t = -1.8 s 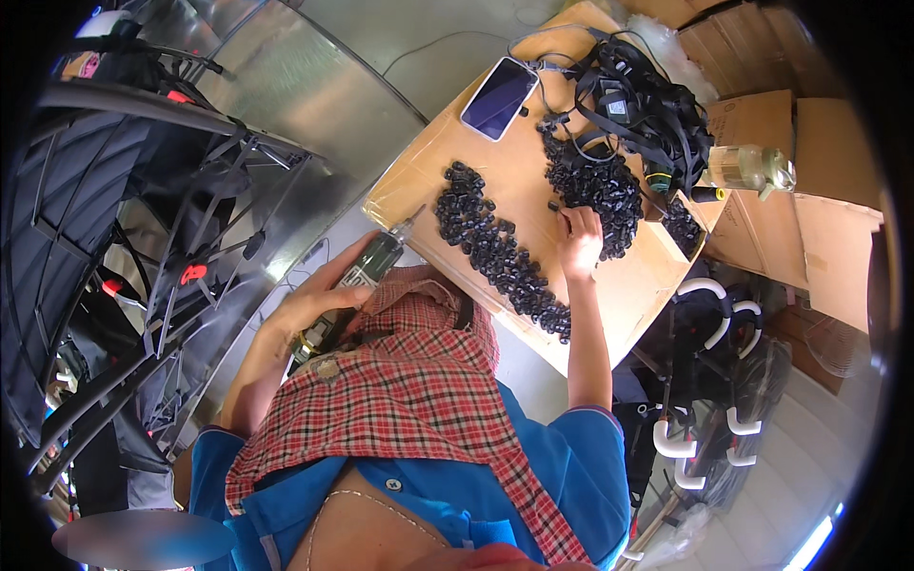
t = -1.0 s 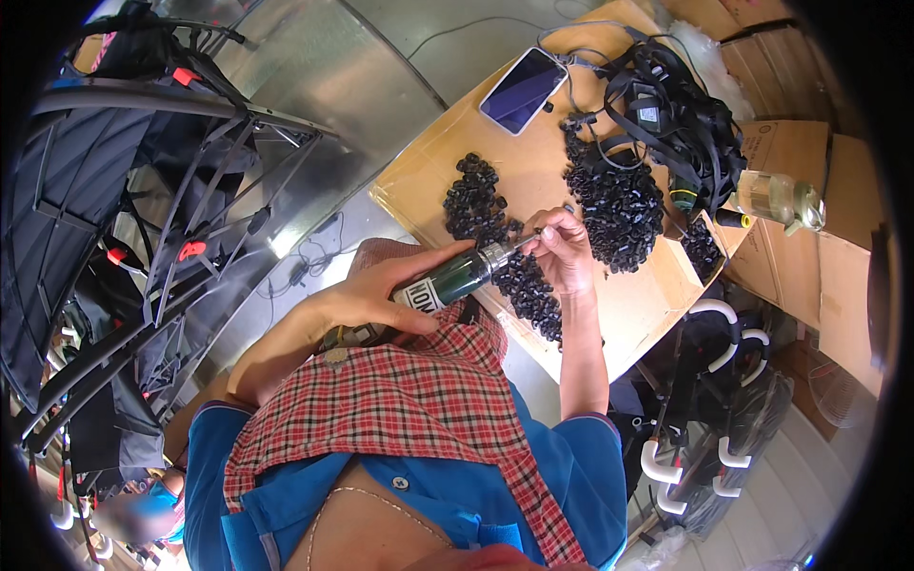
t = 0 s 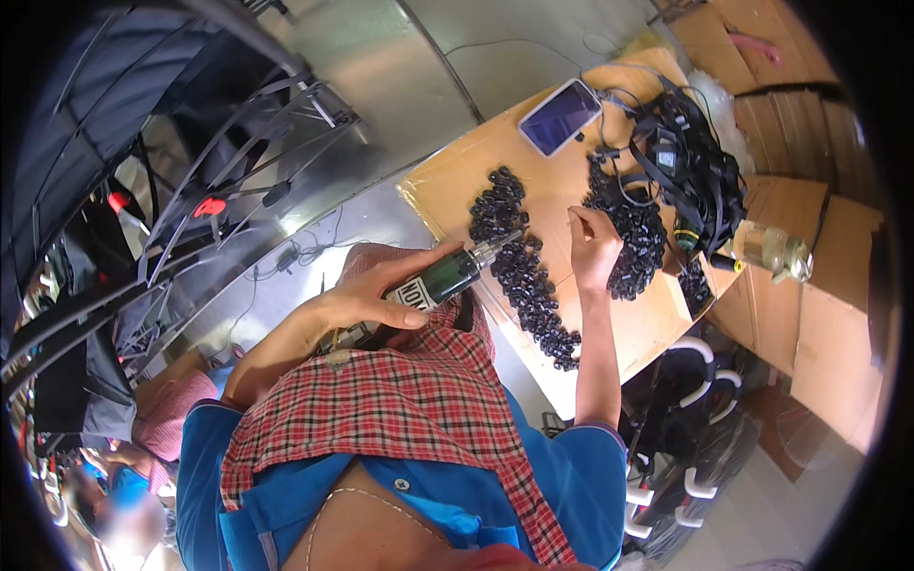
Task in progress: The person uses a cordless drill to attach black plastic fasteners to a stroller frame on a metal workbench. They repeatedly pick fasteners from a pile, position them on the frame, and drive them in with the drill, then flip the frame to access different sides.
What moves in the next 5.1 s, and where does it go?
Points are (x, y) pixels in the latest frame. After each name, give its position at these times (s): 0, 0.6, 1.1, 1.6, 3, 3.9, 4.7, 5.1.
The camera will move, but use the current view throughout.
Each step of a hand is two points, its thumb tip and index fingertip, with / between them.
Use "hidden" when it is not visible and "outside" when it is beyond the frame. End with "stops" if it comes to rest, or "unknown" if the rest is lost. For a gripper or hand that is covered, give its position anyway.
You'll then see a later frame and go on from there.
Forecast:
green electric drill: (426, 290) (195, 330) (147, 344) (185, 356) (246, 413) (180, 357) (168, 335) (159, 334)
black plastic fastener: hidden (216, 184) (126, 256) (178, 233) (211, 289) (201, 247) (167, 209) (148, 182)
left hand: (425, 323)/(454, 247) (186, 369)/(205, 263) (140, 376)/(142, 287) (178, 387)/(182, 303) (238, 423)/(237, 394) (172, 397)/(193, 295) (149, 370)/(183, 268) (147, 375)/(165, 262)
right hand: (573, 214)/(574, 208) (224, 193)/(214, 171) (134, 258)/(122, 254) (185, 240)/(175, 231) (199, 291)/(202, 289) (192, 238)/(205, 241) (164, 209)/(166, 204) (157, 188)/(139, 174)

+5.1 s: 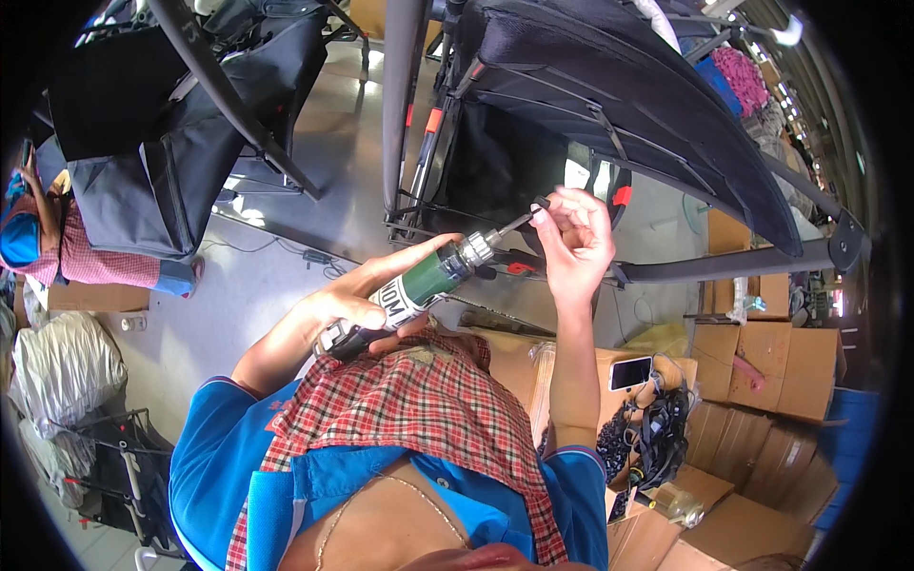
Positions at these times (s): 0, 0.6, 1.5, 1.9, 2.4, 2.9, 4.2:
green electric drill: (406, 293) (415, 290) (370, 285) (405, 245) (427, 201) (434, 194) (438, 188)
black plastic fastener: (541, 203) (519, 193) (457, 160) (466, 125) (453, 94) stops
left hand: (382, 323)/(453, 243) (401, 316)/(450, 234) (351, 313)/(408, 216) (411, 263)/(428, 181) (467, 212)/(419, 153) (472, 202)/(425, 146) (480, 199)/(428, 145)
right hand: (535, 213)/(551, 193) (518, 204)/(527, 187) (435, 112)/(465, 112) (452, 104)/(459, 121) (454, 98)/(453, 93) (463, 97)/(460, 92) (461, 98)/(464, 91)

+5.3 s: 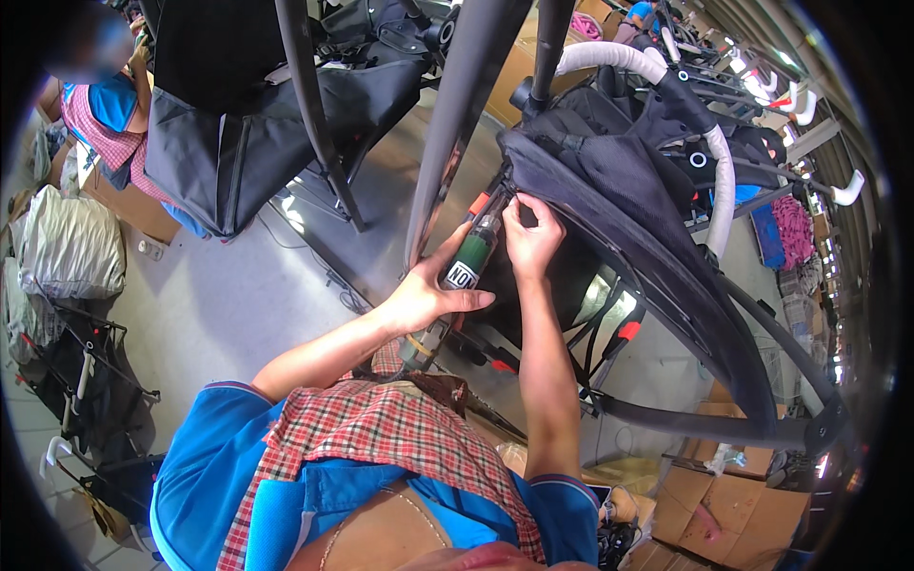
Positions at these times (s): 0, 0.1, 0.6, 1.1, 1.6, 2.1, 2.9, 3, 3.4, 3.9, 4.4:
left hand: (486, 300)/(470, 225) (488, 302)/(473, 227) (493, 295)/(474, 222) (491, 294)/(474, 218) (487, 306)/(472, 228) (491, 302)/(476, 223) (495, 298)/(470, 221) (494, 296)/(470, 220) (493, 297)/(472, 221) (488, 286)/(478, 216) (497, 280)/(484, 218)
right hand: (516, 198)/(522, 192) (519, 198)/(526, 192) (518, 194)/(525, 190) (518, 194)/(522, 193) (519, 197)/(523, 193) (509, 199)/(503, 195) (514, 193)/(498, 187) (514, 193)/(497, 187) (520, 191)/(521, 184) (526, 185)/(525, 176) (533, 191)/(533, 183)

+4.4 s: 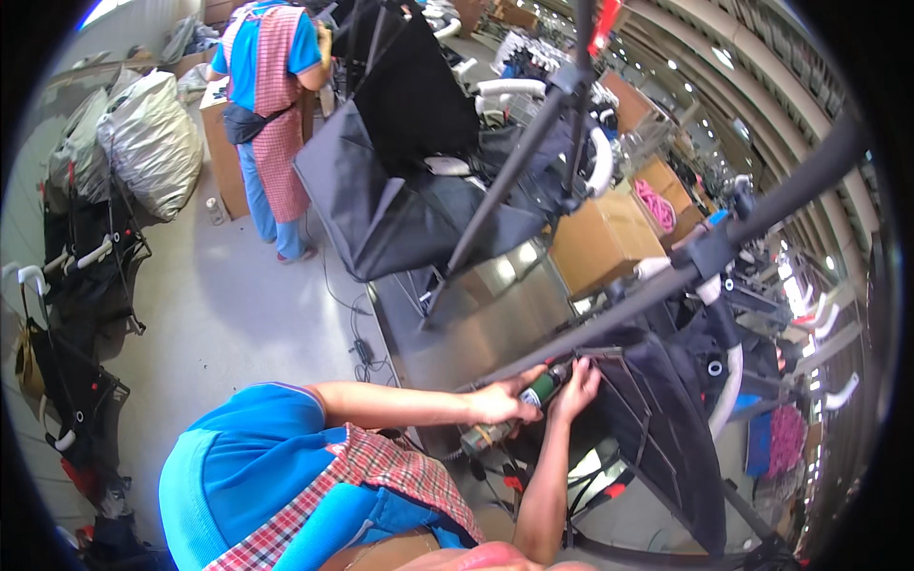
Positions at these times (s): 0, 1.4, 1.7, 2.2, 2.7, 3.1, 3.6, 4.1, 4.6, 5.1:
green electric drill: (520, 405) outside outside outside outside outside outside outside (487, 494) (505, 476)
black stroller: (643, 421) (643, 421) (643, 421) (643, 421) (643, 421) (643, 421) (643, 421) (643, 421) (643, 421) (621, 415)
black plastic fastener: hidden hidden hidden hidden hidden hidden hidden outside (578, 528) (603, 477)
left hand: (540, 417)/(544, 367) outside outside outside outside outside outside outside (477, 507)/(531, 497) (494, 490)/(546, 459)
right hand: (583, 360)/(584, 353) outside outside outside outside outside outside outside outside/(628, 544) (629, 463)/(637, 458)

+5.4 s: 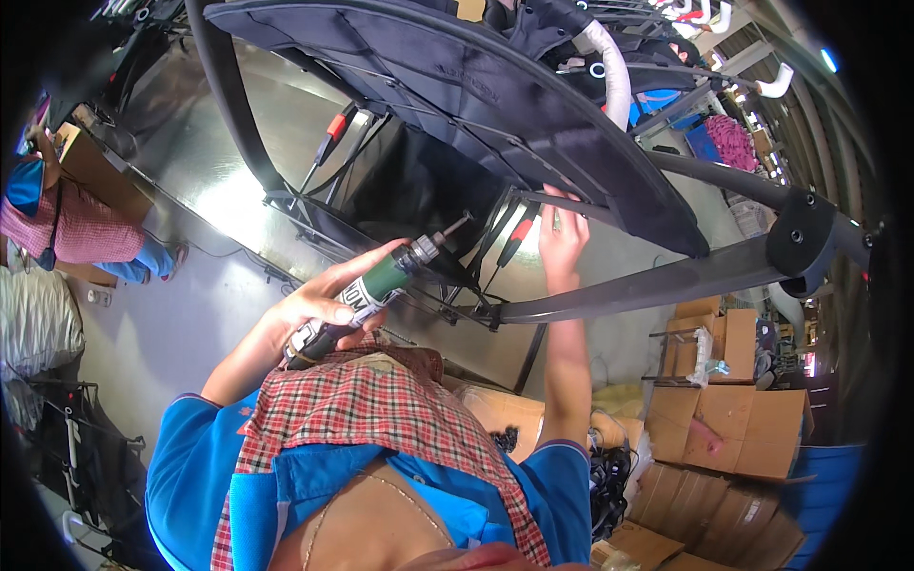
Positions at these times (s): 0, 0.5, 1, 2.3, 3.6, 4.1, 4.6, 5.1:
green electric drill: (360, 297) (378, 286) (450, 264) (472, 260) (311, 163) (325, 154) (328, 154) (314, 164)
black plastic fastener: (467, 216) (486, 213) (524, 206) (524, 199) hidden hidden hidden hidden
left hand: (352, 322)/(405, 246) (385, 311)/(424, 237) (477, 294)/(475, 226) (486, 283)/(490, 222) (363, 128)/(350, 157) (362, 121)/(356, 153) (365, 123)/(348, 150) (355, 126)/(348, 163)
right hand: (547, 196)/(549, 186) (531, 203)/(541, 194) (514, 194)/(527, 179) (529, 203)/(529, 200) (541, 219)/(533, 224) stops

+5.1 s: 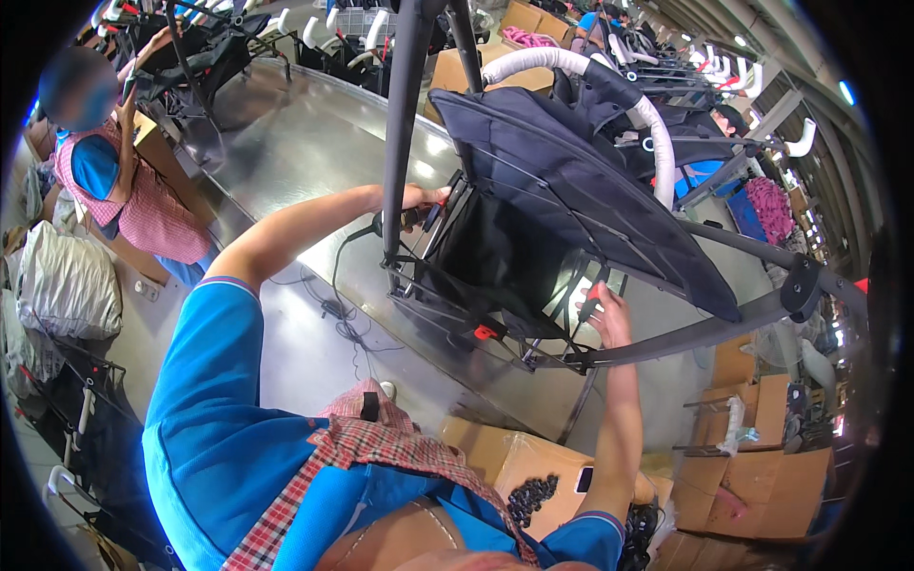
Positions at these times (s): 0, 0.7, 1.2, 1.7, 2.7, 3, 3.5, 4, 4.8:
green electric drill: (410, 217) (376, 234) (410, 343) (454, 462) (470, 530) (467, 535) (472, 536) (478, 534) (480, 540)
black stroller: (550, 221) (519, 265) (507, 300) stops
left hand: (451, 189)/(439, 221) (444, 202)/(429, 213) (382, 254)/(386, 233) (465, 487)/(476, 455) (471, 551)/(498, 526) (467, 550)/(496, 529) (468, 553)/(505, 528) (472, 552)/(517, 522) outside/(533, 521)
right hand: (601, 280)/(590, 286) (590, 307)/(587, 304) (605, 485)/(602, 480) (552, 523)/(555, 524) (532, 544)/(528, 535) (528, 552)/(523, 538) (547, 556)/(550, 558) (550, 551)/(557, 551) (615, 531)/(607, 524)

